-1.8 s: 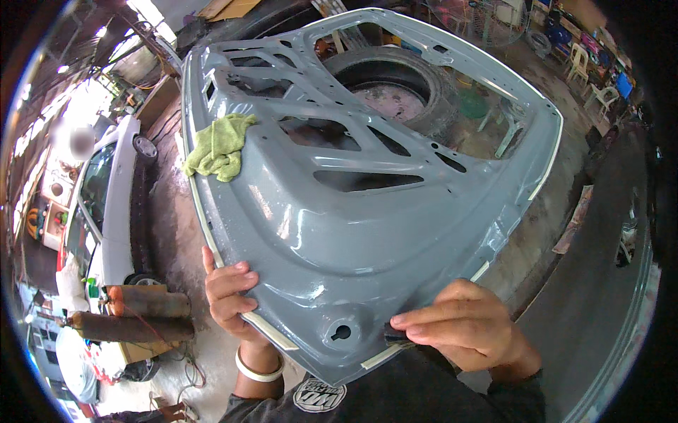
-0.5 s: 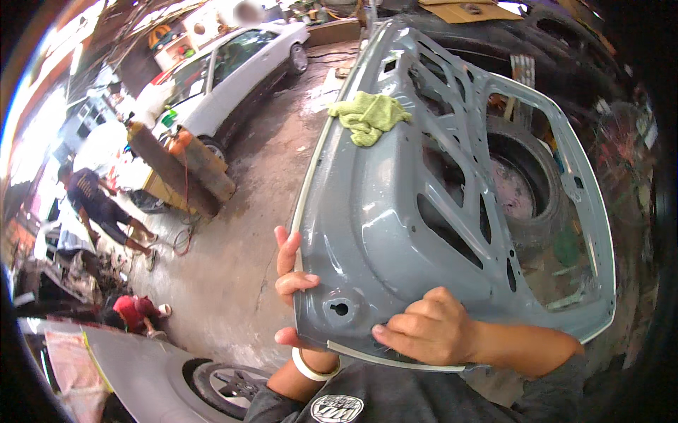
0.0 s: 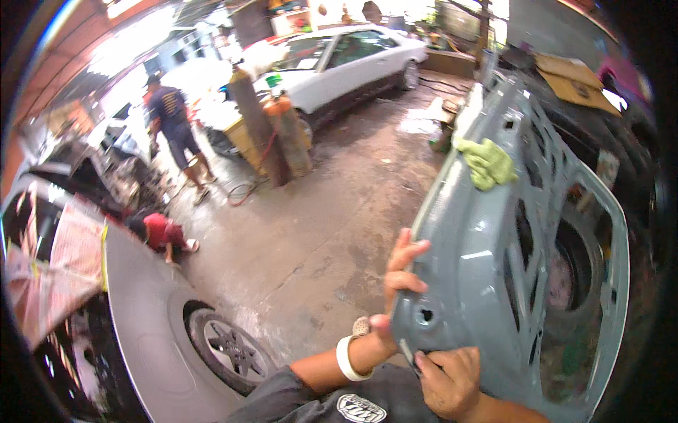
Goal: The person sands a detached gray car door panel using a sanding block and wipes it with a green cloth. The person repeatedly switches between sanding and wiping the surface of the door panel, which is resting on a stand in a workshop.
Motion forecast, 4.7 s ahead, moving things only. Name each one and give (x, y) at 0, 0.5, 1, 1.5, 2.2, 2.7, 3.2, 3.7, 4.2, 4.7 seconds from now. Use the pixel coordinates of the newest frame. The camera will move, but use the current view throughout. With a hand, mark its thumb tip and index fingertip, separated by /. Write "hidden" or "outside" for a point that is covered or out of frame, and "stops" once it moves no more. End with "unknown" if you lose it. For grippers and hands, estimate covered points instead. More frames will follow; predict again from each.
small dark sanding block: (420, 363) (420, 356) (424, 354) (427, 360) (436, 361) (419, 336) (452, 349) (437, 280) (438, 254) (433, 257)
left hand: (364, 326)/(424, 290) (380, 318)/(430, 291) (383, 318)/(435, 283) (380, 318)/(435, 283) (352, 317)/(418, 279) (332, 288)/(417, 252) (345, 289)/(410, 263) (331, 304)/(357, 223) (344, 301)/(379, 234) (357, 300)/(388, 234)
right hand: (420, 369)/(415, 356) (423, 357)/(419, 346) (422, 358)/(420, 346) (429, 361)/(424, 351) (426, 374)/(440, 359) (415, 342)/(432, 335) (441, 342)/(453, 345) (437, 280)/(448, 282) (438, 252)/(449, 251) (446, 203)/(451, 206)

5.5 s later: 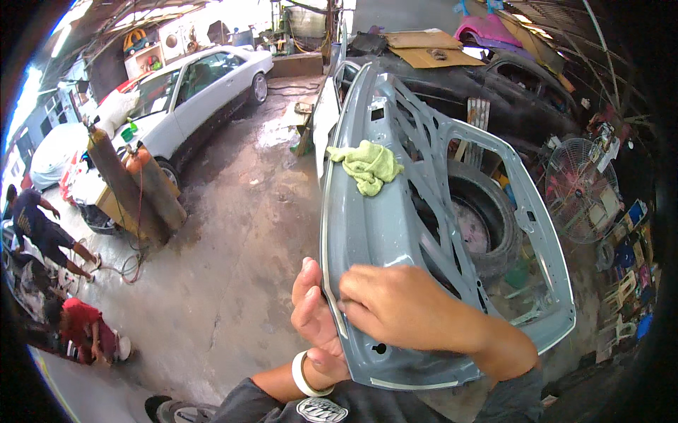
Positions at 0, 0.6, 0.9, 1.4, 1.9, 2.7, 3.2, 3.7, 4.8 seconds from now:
small dark sanding block: (347, 302) (329, 314) (295, 311) (304, 233) (297, 228) (307, 180) (308, 182) (308, 183) (305, 307)
left hand: (304, 359)/(310, 289) (342, 352)/(327, 308) (311, 304)/(297, 294) (318, 226)/(305, 235) (307, 224)/(290, 222) (312, 184)/(294, 182) (323, 149)/(312, 150) (314, 188)/(299, 191) (321, 302)/(308, 313)
right hand: (350, 308)/(356, 299) (346, 349)/(332, 318) (402, 373)/(402, 346) (454, 345)/(449, 338) (457, 345)/(452, 339) (458, 348)/(453, 339) (456, 345)/(452, 337) (454, 346)/(450, 337) (461, 348)/(457, 341)

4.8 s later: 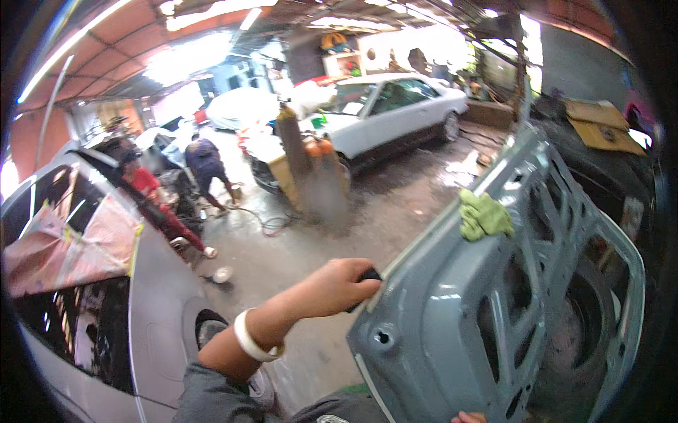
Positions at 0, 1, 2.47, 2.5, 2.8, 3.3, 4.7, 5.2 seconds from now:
green cloth: (483, 215) (483, 215) (474, 239) (474, 239) (488, 243) (499, 184) (535, 150) (533, 144)
small dark sanding block: (366, 283) (285, 279) hidden hidden (459, 211) hidden (499, 216) (477, 211)
left hand: (377, 286)/(365, 291) (278, 271)/(296, 274) (464, 226)/(484, 236) (467, 226)/(483, 234) (484, 231)/(495, 239) (494, 176)/(498, 175) (531, 143)/(538, 137) (530, 136)/(537, 135)
right hand: outside/(458, 416) (276, 313)/(281, 304) (423, 199)/(431, 196) (424, 195)/(433, 191) (443, 213)/(454, 208) (484, 225)/(488, 235) (485, 208)/(491, 218) (475, 208)/(478, 219)

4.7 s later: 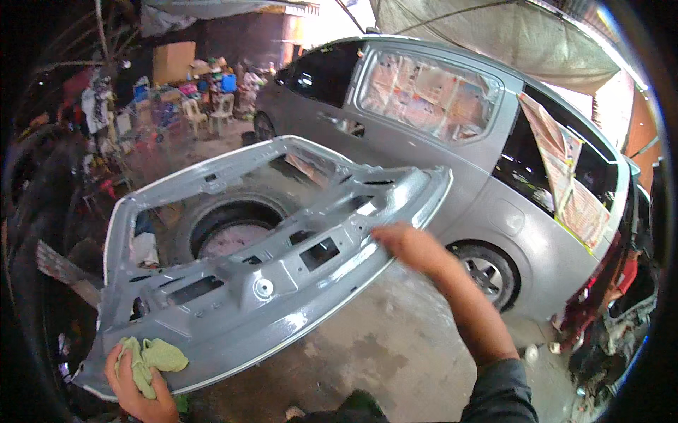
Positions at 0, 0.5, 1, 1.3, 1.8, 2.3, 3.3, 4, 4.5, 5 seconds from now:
green cloth: (149, 361) (155, 347) (161, 341) (161, 339) (155, 336) (158, 334) (158, 351) (162, 354) stops
small dark sanding block: (375, 235) (412, 217) hidden hidden hidden (381, 211) (243, 271) (367, 249) (422, 229) (385, 263)
left hand: (147, 372)/(127, 349) (157, 357)/(140, 336) (163, 359)/(140, 338) (160, 356)/(135, 336) (160, 359)/(135, 342) (159, 361)/(136, 340) (163, 356)/(141, 337) (164, 360)/(142, 339) (155, 360)/(138, 339) (174, 359)/(141, 334)
right hand: (393, 239)/(386, 233) (411, 227)/(407, 221) (387, 214)/(379, 212) (384, 215)/(377, 214) (397, 210)/(398, 196) (388, 216)/(385, 206) (285, 290)/(262, 275) (385, 273)/(371, 256) (422, 249)/(413, 235) (392, 281)/(382, 265)

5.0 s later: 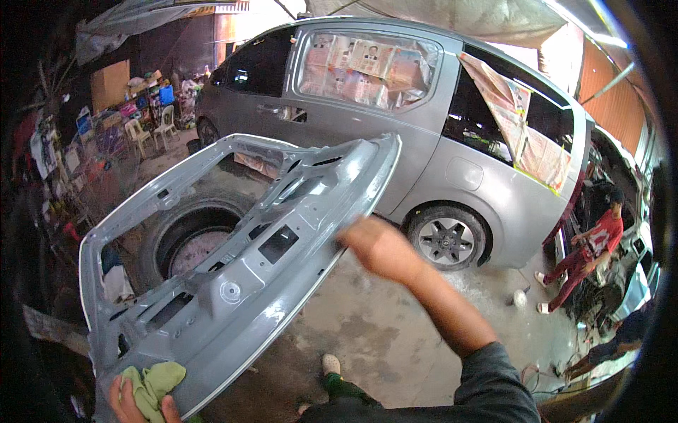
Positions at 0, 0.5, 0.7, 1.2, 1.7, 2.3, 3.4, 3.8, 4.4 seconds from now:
small dark sanding block: (341, 239) (341, 237) (259, 331) (336, 370) (361, 376) (411, 373) (481, 371) (473, 365) (482, 366)
left hand: (162, 392)/(126, 375) (167, 401)/(124, 379) (165, 416)/(113, 386) (325, 379)/(320, 368) (354, 382)/(350, 378) (403, 377)/(401, 378) (481, 371)/(474, 370) (472, 365)/(464, 369) (478, 367)/(475, 363)
right hand: (352, 256)/(338, 242) (353, 254)/(344, 243) (285, 354)/(267, 342) (353, 360)/(342, 356) (371, 372)/(372, 366) (423, 377)/(430, 355) (483, 370)/(481, 367) (473, 366)/(470, 361) (483, 369)/(481, 363)

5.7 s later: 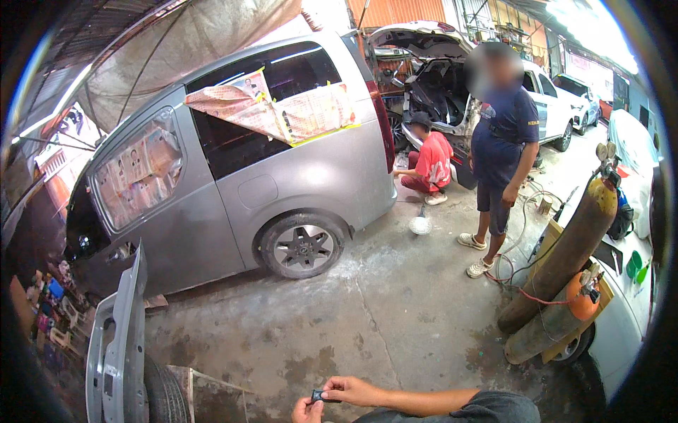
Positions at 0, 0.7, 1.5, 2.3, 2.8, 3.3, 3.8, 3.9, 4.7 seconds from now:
green cloth: hidden hidden hidden hidden hidden hidden (114, 416) (113, 392) (122, 315)
small dark sanding block: (322, 397) (327, 399) (328, 404) (305, 422) (200, 401) outside (123, 402) (122, 377) hidden
left hand: (316, 402)/(316, 400) (328, 407)/(325, 409) (320, 406)/(320, 407) outside outside unknown
right hand: (323, 396)/(322, 396) (323, 394)/(322, 393) (323, 402)/(323, 401) (306, 419)/(301, 417) (206, 404)/(199, 403) outside (123, 397)/(121, 397) (124, 374)/(121, 373) (126, 347)/(120, 350)

